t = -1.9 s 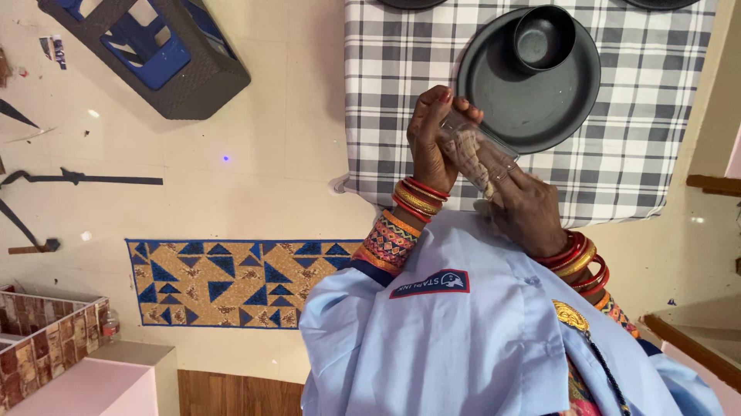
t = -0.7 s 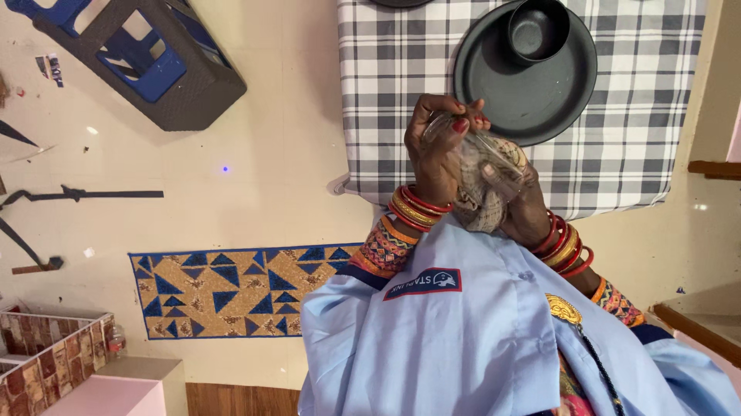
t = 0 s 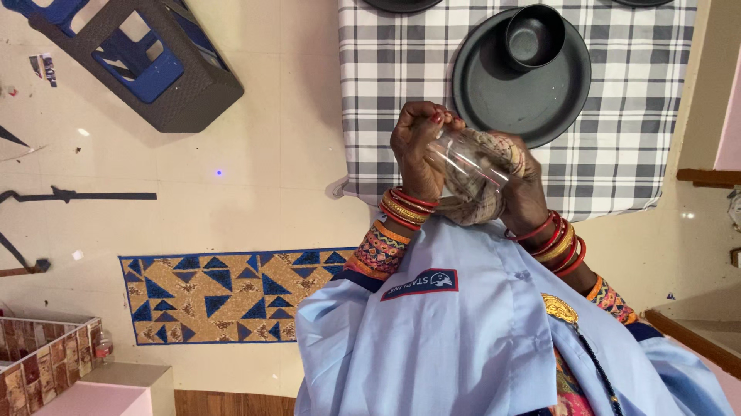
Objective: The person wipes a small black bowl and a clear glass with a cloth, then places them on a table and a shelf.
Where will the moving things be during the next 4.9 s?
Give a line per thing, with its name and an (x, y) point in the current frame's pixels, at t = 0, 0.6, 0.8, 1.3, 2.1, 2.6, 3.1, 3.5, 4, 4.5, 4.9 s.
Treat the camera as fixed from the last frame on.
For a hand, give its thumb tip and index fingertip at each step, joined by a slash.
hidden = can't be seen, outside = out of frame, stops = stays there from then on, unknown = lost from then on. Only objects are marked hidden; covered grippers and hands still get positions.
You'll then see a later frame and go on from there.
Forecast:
clear drinking glass: (468, 163) (451, 159) (459, 161) (449, 146) (446, 148) (446, 151) (442, 158) (467, 203) (472, 215) (495, 166) (468, 159)
beige checked cloth: (482, 179) (476, 166) (472, 184) (473, 169) (475, 169) (471, 171) (486, 179) (480, 169) (501, 187) (511, 192) (511, 157)
left hand: (435, 117)/(434, 112) (422, 114)/(424, 113) (429, 115)/(430, 107) (431, 116)/(437, 117) (424, 123)/(429, 122) (427, 124)/(428, 120) (420, 117)/(426, 112) (455, 144)/(486, 154) (478, 171)/(475, 147) (475, 185)/(470, 163) (470, 161)/(477, 153)
right hand: (488, 160)/(483, 139) (472, 170)/(463, 150) (473, 164)/(470, 144) (461, 184)/(444, 170) (465, 181)/(443, 163) (462, 184)/(448, 160) (487, 176)/(481, 145) (464, 178)/(474, 139) (482, 194)/(477, 169) (534, 155)/(518, 149) (498, 172)/(511, 142)

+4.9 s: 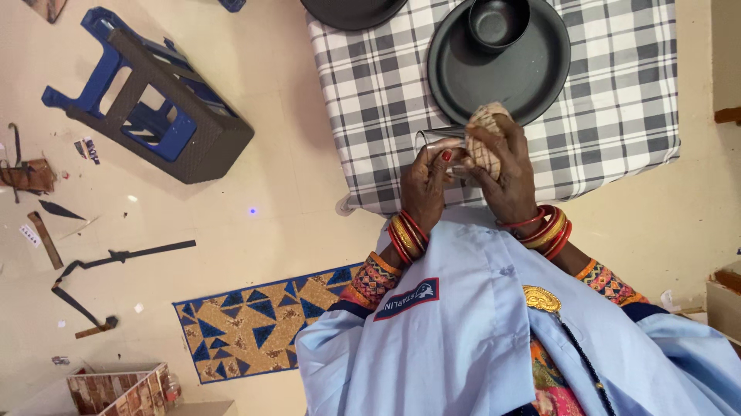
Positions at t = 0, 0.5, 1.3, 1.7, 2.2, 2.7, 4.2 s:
clear drinking glass: (446, 150) (488, 144) (534, 0) outside outside outside outside
beige checked cloth: (485, 139) (511, 161) (560, 178) stops
left hand: (448, 151)/(456, 142) (481, 168)/(480, 157) (507, 60)/(494, 52) (438, 4)/(433, 1) outside outside (446, 9)/outside
right hand: (475, 156)/(482, 125) (520, 126)/(499, 118) (564, 158)/(565, 158) stops

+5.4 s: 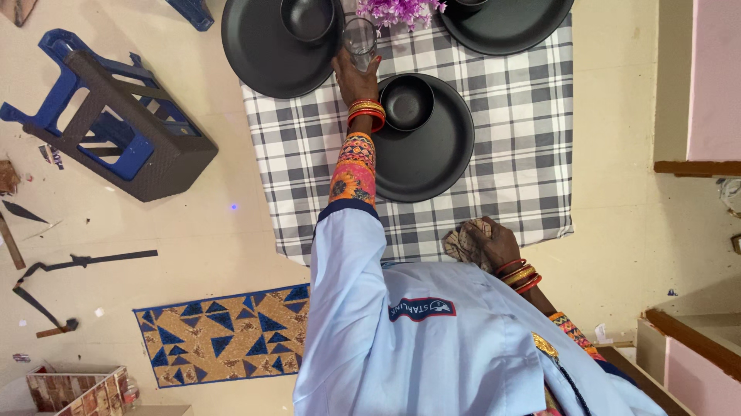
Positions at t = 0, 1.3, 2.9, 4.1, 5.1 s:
beige checked cloth: (468, 240) (455, 253) (6, 352) outside outside
left hand: (380, 59)/(343, 45) (353, 243)/(332, 228) outside outside outside
right hand: (468, 226)/(474, 223) (455, 240)/(460, 235) outside outside outside

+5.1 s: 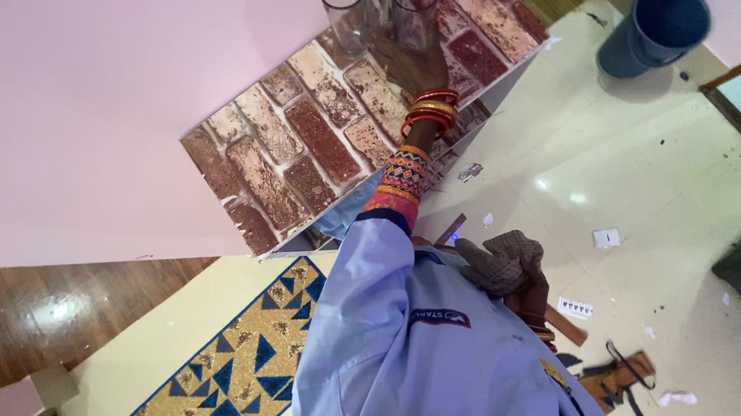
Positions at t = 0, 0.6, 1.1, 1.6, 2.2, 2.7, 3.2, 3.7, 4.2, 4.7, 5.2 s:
beige checked cloth: (501, 261) (496, 256) (426, 320) outside outside outside outside outside outside outside outside
clear drinking glass: (415, 22) (377, 290) (375, 367) outside outside outside outside outside outside outside outside
left hand: (432, 20)/(381, 28) (403, 285)/(369, 274) (396, 371)/(356, 363) outside outside outside outside outside outside outside outside
right hand: (528, 258)/(518, 247) (538, 232)/(495, 227) (440, 319)/(409, 294) outside outside outside outside outside outside outside outside

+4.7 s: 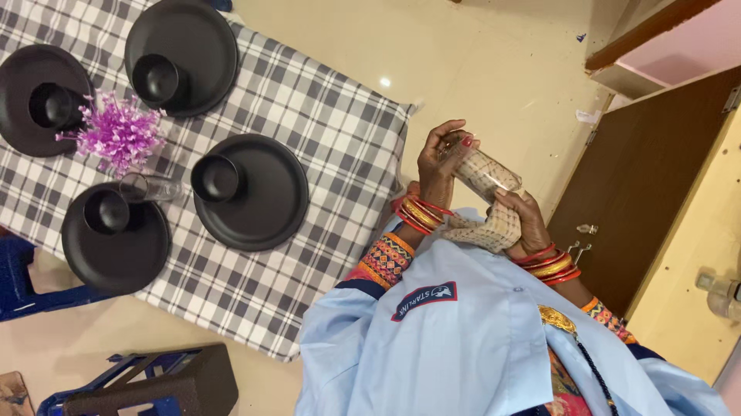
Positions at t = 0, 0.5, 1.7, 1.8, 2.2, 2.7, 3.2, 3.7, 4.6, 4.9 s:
beige checked cloth: (489, 206) (380, 131) (354, 109) (342, 121) (354, 126) (342, 142) (335, 148) (349, 141) (336, 137) (329, 156)
clear drinking glass: (482, 171) (378, 126) (322, 99) (323, 110) (320, 134) (319, 144) (319, 142) (315, 143) (307, 141) (312, 156)
left hand: (465, 143)/(458, 127) (331, 117)/(329, 119) (268, 119)/(259, 113) (266, 132)/(261, 127) (273, 164)/(254, 155) (273, 172)/(265, 169) (268, 166)/(259, 164) (266, 168)/(256, 162) (266, 177)/(260, 169) (265, 182)/(261, 179)
right hand: (497, 193)/(491, 181) (405, 146)/(374, 116) (366, 110)/(320, 96) (364, 125)/(319, 110) (358, 124)/(322, 128) (371, 146)/(314, 141) (363, 140)/(324, 142) (361, 143)/(315, 139) (352, 135)/(302, 133) (363, 144)/(326, 148)

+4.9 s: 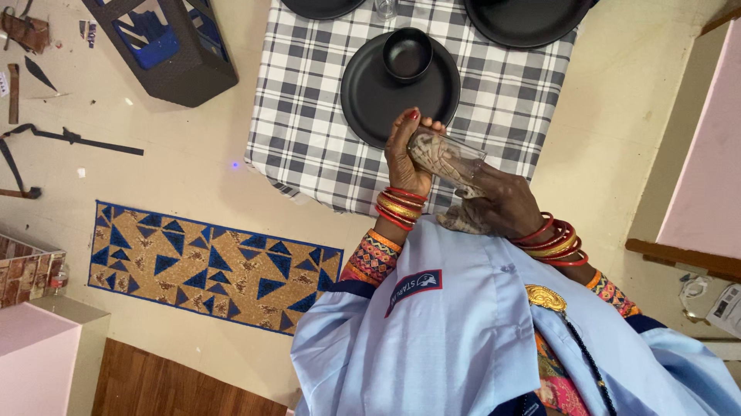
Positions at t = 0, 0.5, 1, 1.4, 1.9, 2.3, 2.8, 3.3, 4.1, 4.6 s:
beige checked cloth: (449, 173) (523, 149) (477, 156) (485, 173) (491, 142) (482, 165) (474, 157) (490, 153) (474, 155) (490, 152)
clear drinking glass: (447, 158) (428, 155) (452, 166) (461, 175) (446, 162) (460, 171) (456, 172) (449, 159) (448, 167) (461, 204)
left hand: (412, 119)/(415, 112) (393, 119)/(396, 120) (439, 127)/(437, 127) (435, 130)/(438, 122) (434, 128)/(432, 122) (429, 135)/(429, 115) (432, 134)/(427, 119) (439, 134)/(440, 131) (430, 130)/(434, 127) (451, 150)/(482, 146)
right hand: (467, 205)/(457, 169) (521, 173)/(555, 117) (477, 203)/(451, 187) (474, 181)/(477, 150) (470, 189)/(447, 178) (480, 185)/(476, 146) (477, 174)/(467, 144) (459, 192)/(444, 184) (472, 188)/(458, 160) (472, 180)/(476, 144)

